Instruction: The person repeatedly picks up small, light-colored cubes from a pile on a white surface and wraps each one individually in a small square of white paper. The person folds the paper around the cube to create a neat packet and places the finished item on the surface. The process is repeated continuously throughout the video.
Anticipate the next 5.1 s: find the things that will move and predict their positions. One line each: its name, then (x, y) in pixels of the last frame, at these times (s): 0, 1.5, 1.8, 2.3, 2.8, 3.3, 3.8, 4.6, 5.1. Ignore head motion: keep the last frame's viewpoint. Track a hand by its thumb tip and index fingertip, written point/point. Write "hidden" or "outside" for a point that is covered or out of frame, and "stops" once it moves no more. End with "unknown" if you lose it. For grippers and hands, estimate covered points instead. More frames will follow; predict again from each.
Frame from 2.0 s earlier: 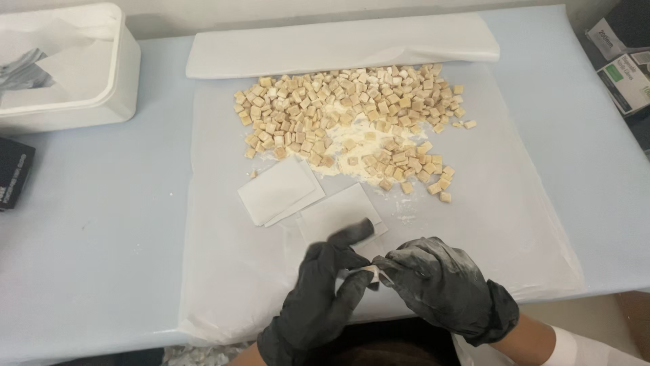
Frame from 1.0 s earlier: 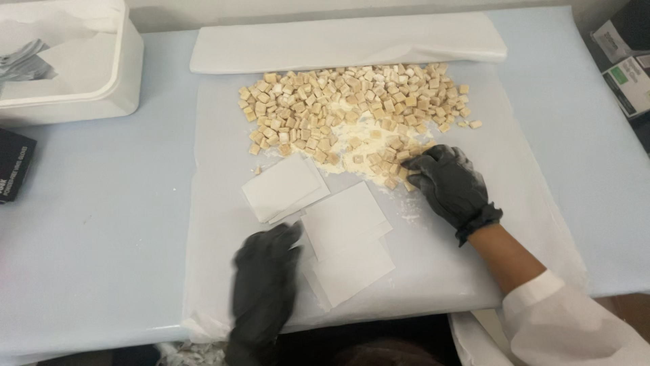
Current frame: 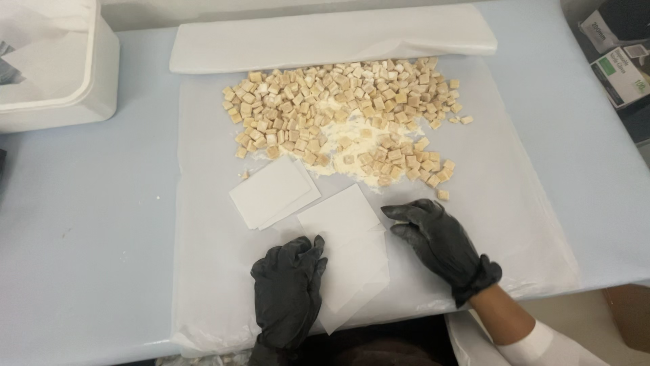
small beige cube: hidden (353, 255) (352, 245) (357, 258) (364, 274) (354, 297) hidden hidden hidden
white paper wrapper: (350, 266) (347, 261) (347, 247) (363, 228) (368, 275) (356, 294) hidden hidden hidden
left hand: (319, 266)/(318, 243) (329, 248)/(329, 242) (343, 253)/(333, 236) (341, 240)/(352, 213) (352, 277)/(362, 285) (331, 293)/(336, 278) (233, 295)/(234, 277) (327, 275)/(326, 260) (330, 272)/(323, 263)
right hand: (394, 232)/(389, 215) (365, 261)/(361, 252) (355, 251)/(354, 231) (390, 223)/(396, 216) (386, 278)/(390, 248) (367, 271)/(348, 262) (379, 183)/(375, 168) (363, 273)/(353, 252) (380, 288)/(373, 264)

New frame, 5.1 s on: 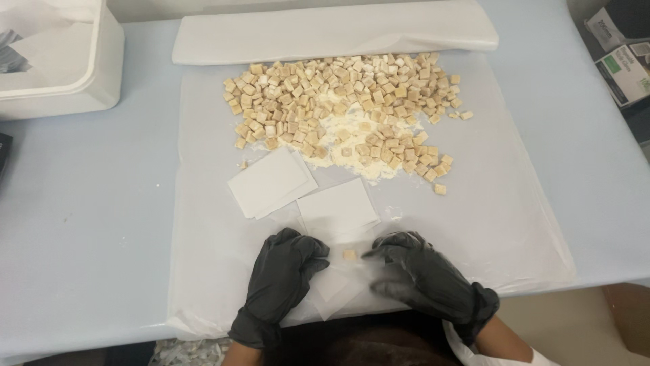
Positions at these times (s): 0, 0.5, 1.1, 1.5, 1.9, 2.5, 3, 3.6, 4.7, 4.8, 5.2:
small beige cube: (349, 254) (349, 254) (355, 238) hidden hidden hidden hidden hidden hidden hidden hidden
white paper wrapper: (345, 264) (352, 254) (352, 238) (367, 224) (373, 272) (351, 294) hidden hidden hidden hidden hidden
small beige cube: hidden hidden hidden hidden hidden hidden (427, 188) (363, 256) hidden hidden (365, 268)
white paper wrapper: hidden hidden hidden hidden hidden hidden (350, 251) (347, 271) (366, 225) (369, 227) (367, 267)
left hand: (328, 264)/(321, 256) (329, 246)/(328, 242) (335, 241)/(323, 233) (341, 240)/(354, 212) (365, 283)/(379, 261) (316, 308)/(317, 295) (320, 261)/(322, 236) (311, 294)/(341, 254) (343, 243)/(351, 214) (345, 242)/(352, 217) (354, 285)/(366, 271)
right hand: (376, 282)/(370, 258) (386, 251)/(380, 234) (369, 243)/(379, 237) (408, 226)/(407, 214) (392, 282)/(382, 273) (380, 266)/(361, 255) (422, 198)/(419, 179) (361, 265)/(352, 242) (383, 233)/(387, 222) (404, 231)/(402, 212) (387, 282)/(386, 241)

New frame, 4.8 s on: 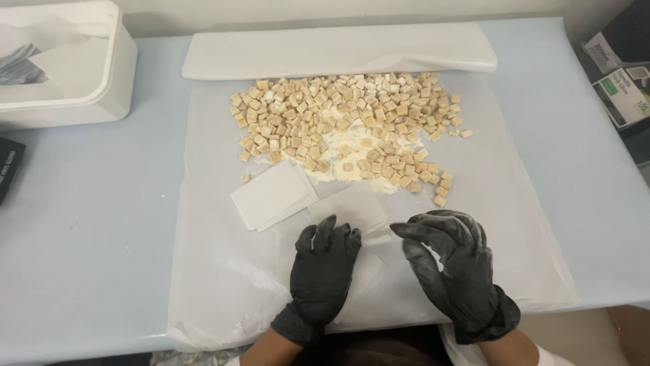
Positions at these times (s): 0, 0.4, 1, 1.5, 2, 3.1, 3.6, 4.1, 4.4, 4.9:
white paper wrapper: (370, 241) (367, 281) hidden hidden hidden hidden hidden hidden hidden hidden
small beige cube: hidden hidden hidden hidden (359, 267) (350, 249) (353, 260) (357, 273) hidden hidden
white paper wrapper: hidden hidden (340, 280) (353, 268) (344, 278) (350, 250) (369, 279) (357, 272) hidden hidden
left hand: (346, 256)/(353, 231) (353, 300)/(367, 286) (226, 303)/(203, 274) (320, 278)/(323, 248) (320, 277)/(322, 262) (335, 263)/(337, 235) (358, 283)/(361, 264) (341, 288)/(341, 265) (261, 302)/(250, 289) (316, 274)/(310, 260)
right hand: (405, 247)/(402, 227) (387, 297)/(387, 256) (397, 201)/(391, 183) (408, 219)/(408, 209) (364, 274)/(354, 254) (356, 252)/(369, 248) (372, 288)/(376, 301) (367, 261)/(359, 251) (398, 208)/(393, 196) (402, 222)/(400, 214)

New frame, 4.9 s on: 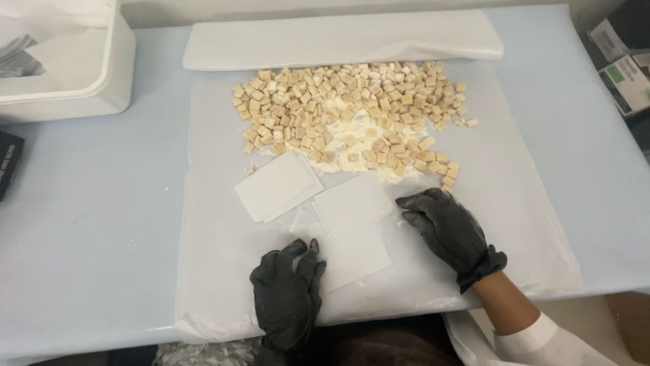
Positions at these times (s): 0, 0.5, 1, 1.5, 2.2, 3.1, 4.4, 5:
small beige cube: hidden (359, 258) (358, 254) (358, 242) (365, 275) hidden hidden hidden
white paper wrapper: (351, 256) (345, 267) (355, 257) (359, 243) (366, 275) hidden hidden hidden
white paper wrapper: hidden hidden hidden hidden hidden (346, 256) (351, 258) (357, 241)
left hand: (319, 267)/(313, 252) (311, 287)/(332, 247) (337, 249)/(335, 240) (346, 246)/(346, 226) (357, 282)/(367, 281) (256, 321)/(247, 294) (325, 272)/(334, 254) (345, 259)/(350, 232)
right hand: (405, 213)/(404, 205) (361, 268)/(354, 247) (379, 248)/(369, 241) (377, 240)/(391, 242) (387, 283)/(376, 257) (399, 229)/(389, 203) (374, 251)/(364, 237) (366, 246)/(382, 250)

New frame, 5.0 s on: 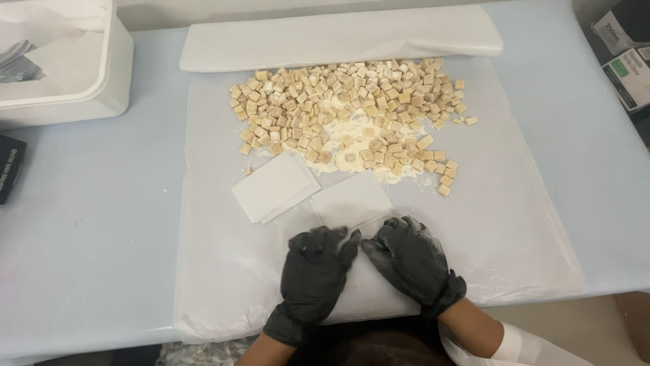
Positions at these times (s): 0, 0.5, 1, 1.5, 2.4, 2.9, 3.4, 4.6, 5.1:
white paper wrapper: (357, 240) (378, 266) (361, 269) hidden hidden hidden hidden hidden hidden
white paper wrapper: hidden hidden hidden (347, 248) (346, 269) (348, 252) (370, 230) hidden hidden
white paper wrapper: hidden hidden hidden hidden hidden hidden hidden (347, 245) (347, 262)
left hand: (345, 259)/(350, 232) (357, 273)/(371, 249) (352, 281)/(353, 258) (252, 288)/(240, 260) (313, 288)/(334, 264) (342, 255)/(332, 238) (349, 253)/(360, 226) (251, 275)/(256, 247) (326, 275)/(325, 259)
right hand: (366, 245)/(382, 249) (384, 257)/(378, 245) (380, 282)/(362, 264) (416, 174)/(416, 158) (360, 271)/(349, 249) (360, 256)/(363, 241) (395, 239)/(391, 230) (400, 178)/(392, 166) (377, 261)/(371, 251)

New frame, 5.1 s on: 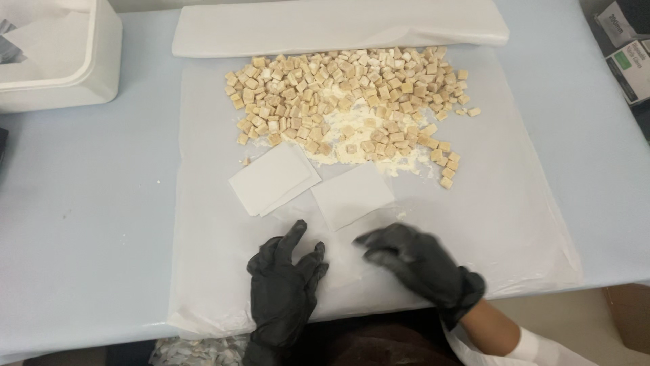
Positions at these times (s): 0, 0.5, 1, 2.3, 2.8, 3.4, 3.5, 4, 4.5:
small beige cube: hidden (351, 247) hidden (359, 262) hidden hidden hidden hidden hidden
white paper wrapper: (345, 254) (346, 255) (341, 246) (359, 262) hidden hidden hidden hidden hidden
small beige cube: hidden hidden hidden hidden hidden hidden (363, 256) (359, 250) (354, 233)
white paper wrapper: hidden hidden hidden hidden (350, 245) (351, 258) (349, 261) (357, 253) (353, 233)
left hand: (323, 268)/(322, 252) (329, 274)/(333, 258) (344, 258)/(327, 237) (343, 277)/(347, 265) (245, 272)/(239, 253) (327, 256)/(323, 246) (327, 256)/(325, 246) (334, 258)/(334, 249) (336, 241)/(323, 232)
right hand: (375, 253)/(369, 243) (365, 247)/(350, 227) (353, 249)/(349, 228) (377, 257)/(356, 243) (394, 148)/(399, 134) (378, 251)/(377, 240) (368, 265)/(360, 245) (378, 238)/(367, 225) (367, 236)/(384, 234)

